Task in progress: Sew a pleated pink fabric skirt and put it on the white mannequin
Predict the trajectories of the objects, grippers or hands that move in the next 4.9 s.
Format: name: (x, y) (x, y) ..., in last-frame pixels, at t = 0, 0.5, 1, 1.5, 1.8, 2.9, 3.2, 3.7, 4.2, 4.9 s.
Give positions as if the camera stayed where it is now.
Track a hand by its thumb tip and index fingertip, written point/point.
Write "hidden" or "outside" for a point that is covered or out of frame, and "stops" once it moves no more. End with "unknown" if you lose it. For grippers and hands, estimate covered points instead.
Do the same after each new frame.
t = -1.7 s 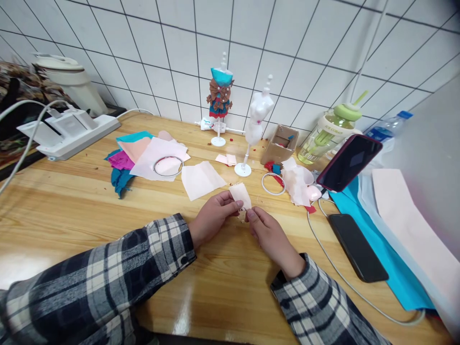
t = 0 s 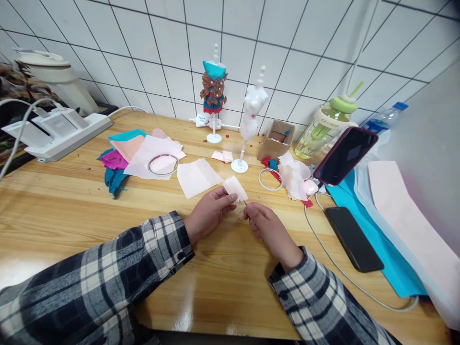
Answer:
right hand: (248, 204)/(247, 219) (238, 211)/(237, 217) (239, 210)/(235, 214) (239, 211)/(236, 216) (239, 211)/(236, 217) (246, 206)/(243, 218) (248, 204)/(245, 218) stops

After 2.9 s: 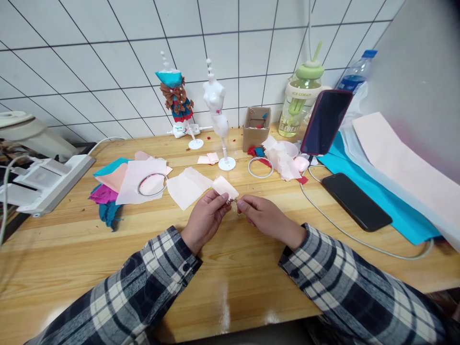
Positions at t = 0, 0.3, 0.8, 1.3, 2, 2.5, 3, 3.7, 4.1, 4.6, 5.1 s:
black thread snips: hidden hidden hidden hidden hidden (241, 212) (243, 217) (244, 217) (245, 222) (245, 222) (243, 216)

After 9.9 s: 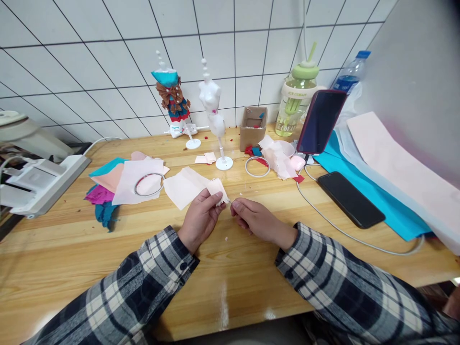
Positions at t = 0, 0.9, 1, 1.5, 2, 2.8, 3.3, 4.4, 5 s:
black thread snips: hidden hidden hidden hidden (250, 197) (242, 208) (240, 220) (242, 220) (238, 201)
right hand: (233, 202)/(234, 216) (230, 204)/(236, 218) (230, 204)/(236, 218) (232, 204)/(236, 217) (234, 202)/(237, 204) (238, 198)/(235, 206) (231, 207)/(231, 213) (231, 206)/(233, 213) (239, 197)/(240, 212)

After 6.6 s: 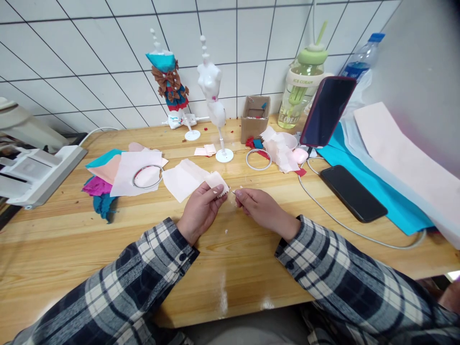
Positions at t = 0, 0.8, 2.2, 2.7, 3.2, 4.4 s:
small pale pink fabric piece: (217, 182) (195, 175) (168, 171) (172, 171) stops
black thread snips: (236, 195) hidden (277, 187) stops
left hand: (225, 187)/(224, 183) (203, 177)/(201, 173) (177, 173)/(178, 171) (181, 172)/(181, 168) (176, 173)/(175, 169) (182, 172)/(180, 170)
right hand: (235, 192)/(239, 208) (257, 184)/(251, 177) (239, 231)/(237, 199) (211, 217)/(210, 192) (205, 214)/(194, 199) (267, 91)/(273, 84)

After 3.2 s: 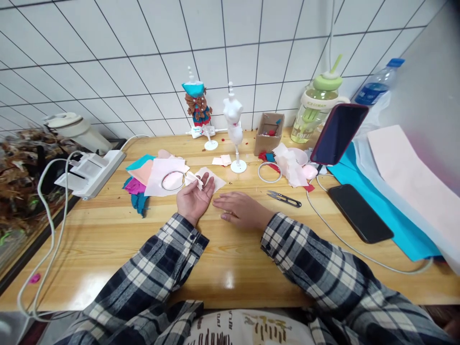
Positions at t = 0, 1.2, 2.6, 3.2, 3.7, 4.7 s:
small pale pink fabric piece: (194, 178) (195, 177) (196, 177) (203, 175) (203, 175) (216, 189)
left hand: (199, 181)/(198, 178) (203, 180)/(202, 178) (205, 179)/(202, 179) (208, 179)/(205, 177) (208, 179)/(205, 178) (227, 192)/(217, 191)
right hand: (220, 217)/(211, 203) (282, 118)/(288, 111) (242, 222)/(237, 212) (221, 227)/(217, 215) (217, 212)/(219, 213) (238, 189)/(241, 178)

